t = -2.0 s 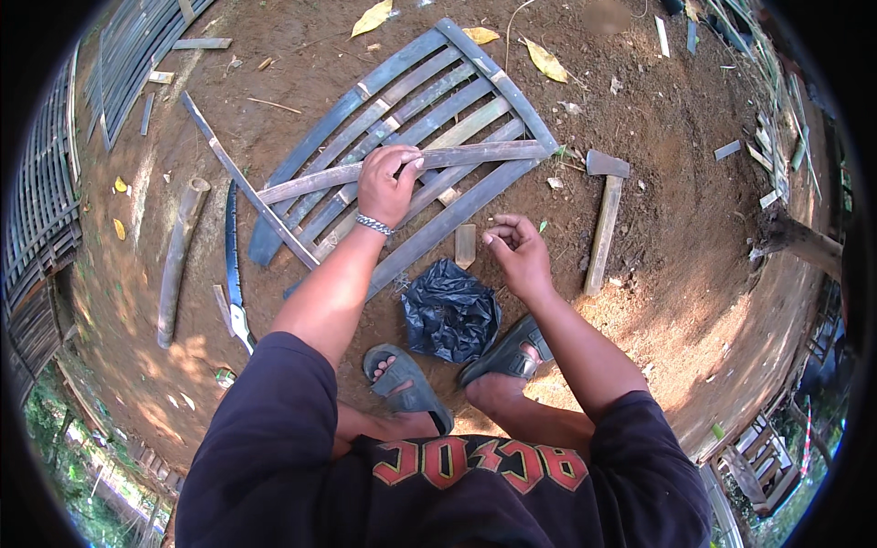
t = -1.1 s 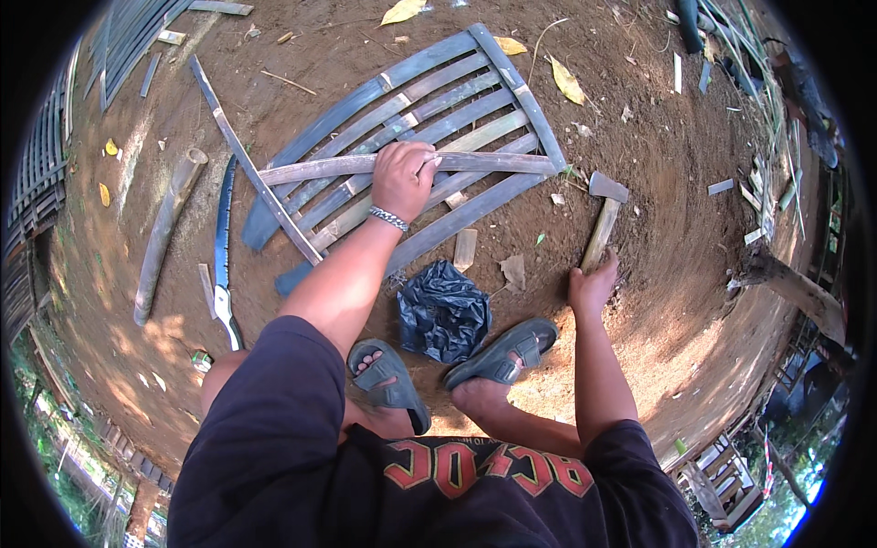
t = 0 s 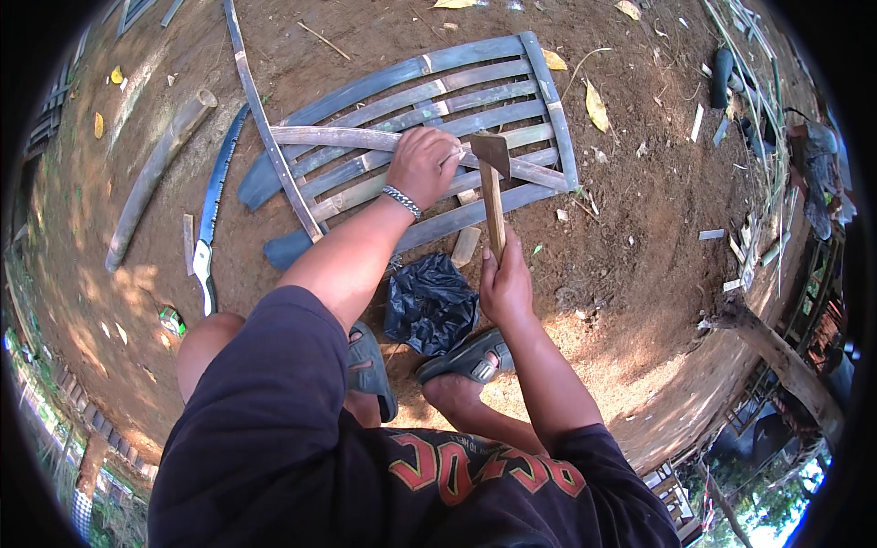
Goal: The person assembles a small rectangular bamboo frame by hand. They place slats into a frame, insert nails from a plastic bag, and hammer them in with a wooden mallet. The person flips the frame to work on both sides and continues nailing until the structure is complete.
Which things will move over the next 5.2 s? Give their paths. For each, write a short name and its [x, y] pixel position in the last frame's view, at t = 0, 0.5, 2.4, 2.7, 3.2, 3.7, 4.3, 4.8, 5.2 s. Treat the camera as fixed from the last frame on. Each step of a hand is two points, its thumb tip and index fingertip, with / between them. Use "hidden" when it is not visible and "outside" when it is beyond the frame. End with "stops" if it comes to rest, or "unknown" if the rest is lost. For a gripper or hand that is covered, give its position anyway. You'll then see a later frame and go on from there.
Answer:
wooden-handled hatchet: [493, 203] [488, 201] [472, 198] [478, 196] [496, 190] [536, 239] [508, 178] [538, 222] [569, 229]
left hand: [453, 156]/[452, 151] [452, 157]/[452, 151] [433, 105]/[426, 67] [433, 106]/[429, 69] [431, 105]/[427, 70] [430, 104]/[429, 68] [426, 104]/[427, 69] [426, 105]/[427, 72] [434, 102]/[431, 70]
right hand: [486, 252]/[500, 221] [486, 250]/[500, 218] [476, 249]/[490, 218] [480, 253]/[498, 220] [488, 248]/[509, 215] [482, 250]/[496, 224] [487, 240]/[505, 216] [485, 243]/[500, 232] [546, 264]/[562, 254]

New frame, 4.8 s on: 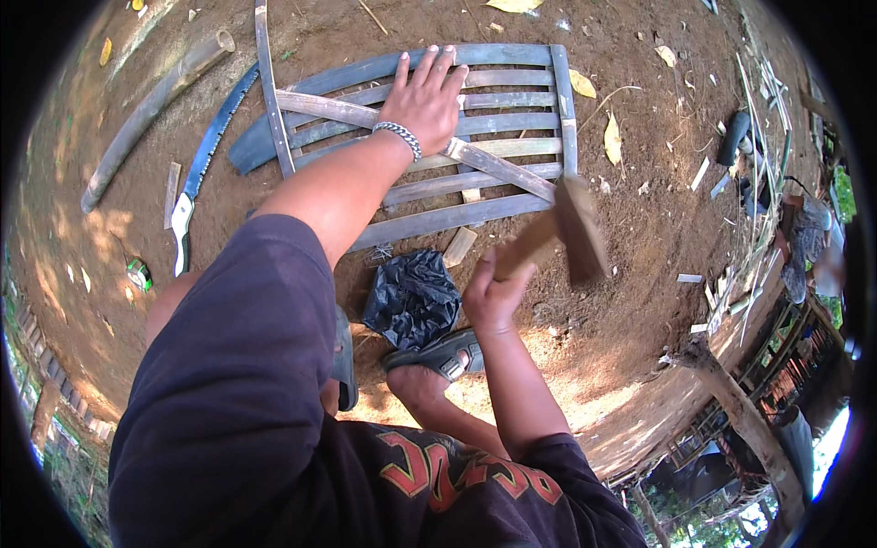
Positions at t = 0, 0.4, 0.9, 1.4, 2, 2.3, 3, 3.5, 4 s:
slatted bamboo frame: [429, 141] [429, 141] [429, 141] [433, 130] [641, 40] outside [295, 198] [308, 196] [358, 111]
wooden-handled hatchet: [540, 241] [560, 250] [591, 272] stops
short flat bamboo strip: [471, 193] [471, 193] [471, 193] [471, 193] hidden hidden [362, 159] [387, 154] [446, 130]
left hand: [450, 101]/[459, 67] [458, 99]/[463, 66] [278, 126]/[267, 90] [224, 168]/[222, 148] outside unknown
right hand: [479, 250]/[496, 241] [529, 278]/[546, 272] [530, 237]/[549, 232] [523, 179]/[510, 193] [700, 122]/[675, 141] [514, 269]/[557, 243] [401, 269]/[410, 191] [422, 278]/[416, 191] [456, 232]/[442, 194]

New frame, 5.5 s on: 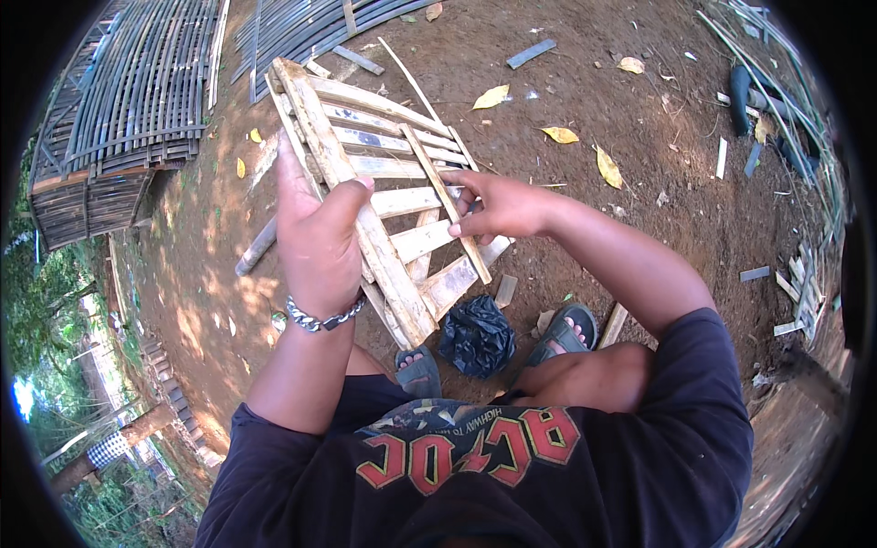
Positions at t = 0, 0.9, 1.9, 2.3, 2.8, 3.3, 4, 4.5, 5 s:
slatted bamboo frame: [388, 192] [403, 185] [405, 183] [406, 179] [443, 164] [418, 175] [333, 186] [212, 210] [266, 169]
short flat bamboo strip: [447, 201] [458, 193] [442, 173] [439, 174] [520, 144] [619, 215] [612, 211] [612, 211] [612, 227]
left hand: [364, 178]/[321, 114] [392, 162]/[338, 97] [381, 159]/[336, 97] [375, 162]/[330, 100] [412, 141]/[376, 64] [324, 173]/[296, 112] [194, 215]/[213, 180] [157, 293]/[162, 268] [185, 270]/[193, 252]
right hand: [454, 236]/[446, 180] [487, 247]/[452, 179] [486, 235]/[465, 183] [487, 237]/[462, 185] [553, 195]/[529, 155] [625, 263]/[634, 231] [576, 264]/[578, 232] [565, 243]/[567, 219] [609, 277]/[628, 256]

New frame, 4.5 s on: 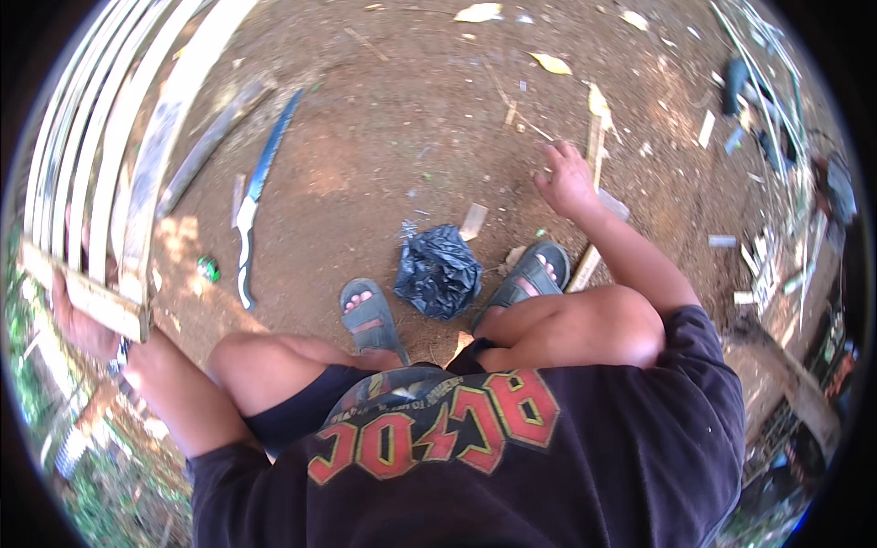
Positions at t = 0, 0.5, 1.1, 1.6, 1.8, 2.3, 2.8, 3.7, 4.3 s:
slatted bamboo frame: [116, 137] [188, 73] [400, 8] [502, 43] [501, 61] [490, 76] [523, 65] [530, 67] [535, 64]
wooden-handled hatchet: [592, 256] [592, 256] [592, 256] [592, 256] [592, 256] [592, 256] [592, 256] [592, 256] [603, 241]
short flat bamboo strip: [595, 151] [586, 166] [519, 101] [507, 107] stops
left hand: [60, 270]/[65, 233] [88, 229]/[98, 202] [221, 90]/[265, 57] [372, 71]/[380, 50] [396, 95]/[389, 72] [392, 99]/[393, 107] [433, 75]/[426, 92] [458, 98]/[429, 87] [486, 106]/[478, 69]
right hand: [538, 176]/[542, 151] [578, 217]/[599, 198] [543, 154]/[549, 133] [534, 157]/[551, 131] [542, 165]/[559, 142] [555, 139]/[555, 135] [578, 115]/[580, 116] [573, 204]/[585, 184] [588, 262]/[617, 240]

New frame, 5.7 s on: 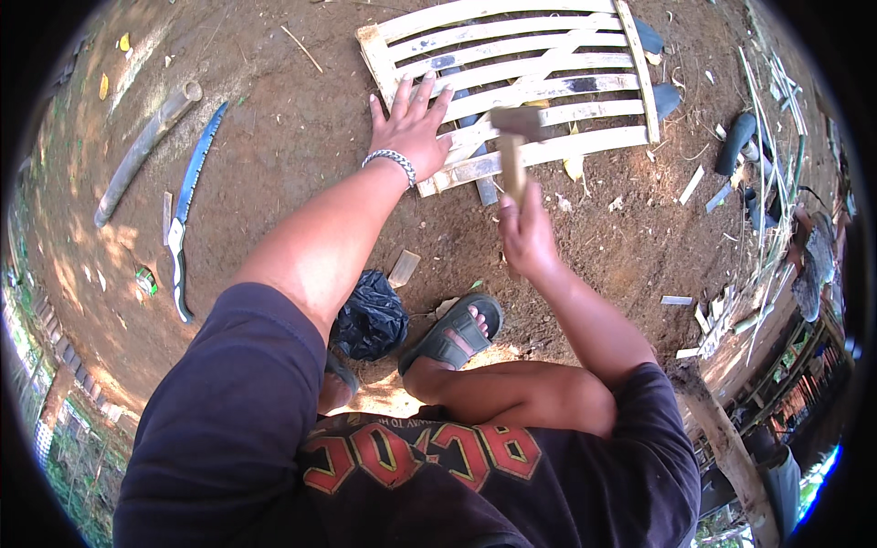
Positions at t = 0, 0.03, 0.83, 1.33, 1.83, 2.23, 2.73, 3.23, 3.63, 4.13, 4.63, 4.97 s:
slatted bamboo frame: [510, 85] [510, 85] [510, 85] [510, 85] [510, 85] [509, 80] [480, 100] stops
wooden-handled hatchet: [513, 167] [497, 171] [501, 162] [544, 154] [572, 217] [559, 246] [547, 240] [551, 179] [517, 154] [514, 146] [511, 135] [523, 136]
left hand: [446, 137]/[445, 90] [446, 136]/[445, 90] [440, 141]/[445, 92] [433, 140]/[442, 89] [432, 138]/[433, 86] [415, 135]/[367, 108] [375, 166]/[336, 140] [457, 183]/[452, 123] [453, 194]/[457, 127] unknown
right hand: [504, 198]/[513, 187] [504, 198]/[513, 187] [507, 197]/[521, 179] [522, 184]/[535, 166] [553, 222]/[553, 230] [542, 245]/[542, 251] [532, 242]/[534, 245] [534, 207]/[558, 166] [517, 194]/[532, 168] [527, 185]/[535, 161] [528, 177]/[537, 152] [532, 178]/[546, 155]

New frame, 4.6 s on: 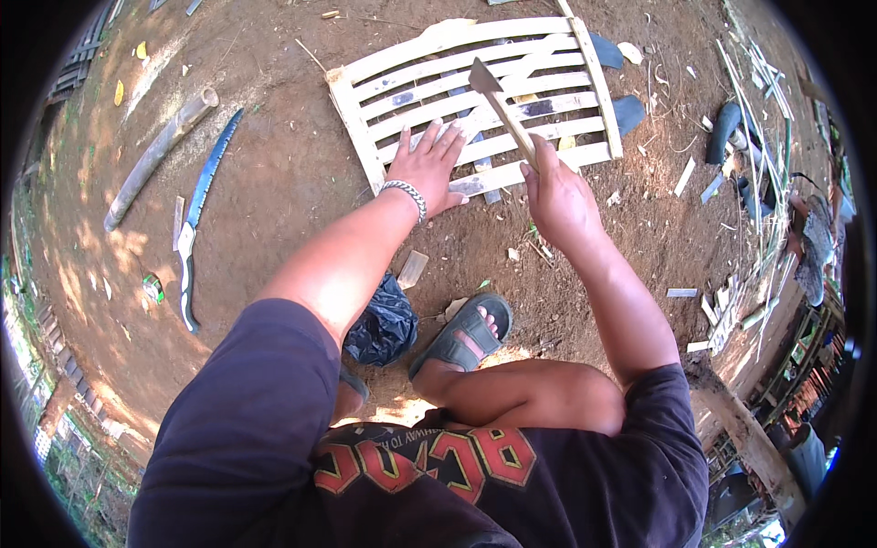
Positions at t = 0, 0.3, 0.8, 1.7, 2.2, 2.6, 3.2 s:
slatted bamboo frame: [476, 107] [476, 107] [476, 107] [458, 132] [417, 171] stops
wooden-handled hatchet: [510, 121] [521, 123] [559, 138] [553, 197] [528, 201] [530, 175] [525, 179]
right hand: [529, 170]/[536, 147] [532, 171]/[544, 150] [536, 171]/[550, 157] [543, 220]/[548, 221] [523, 228]/[532, 224] [528, 210]/[541, 192] [523, 215]/[536, 193]

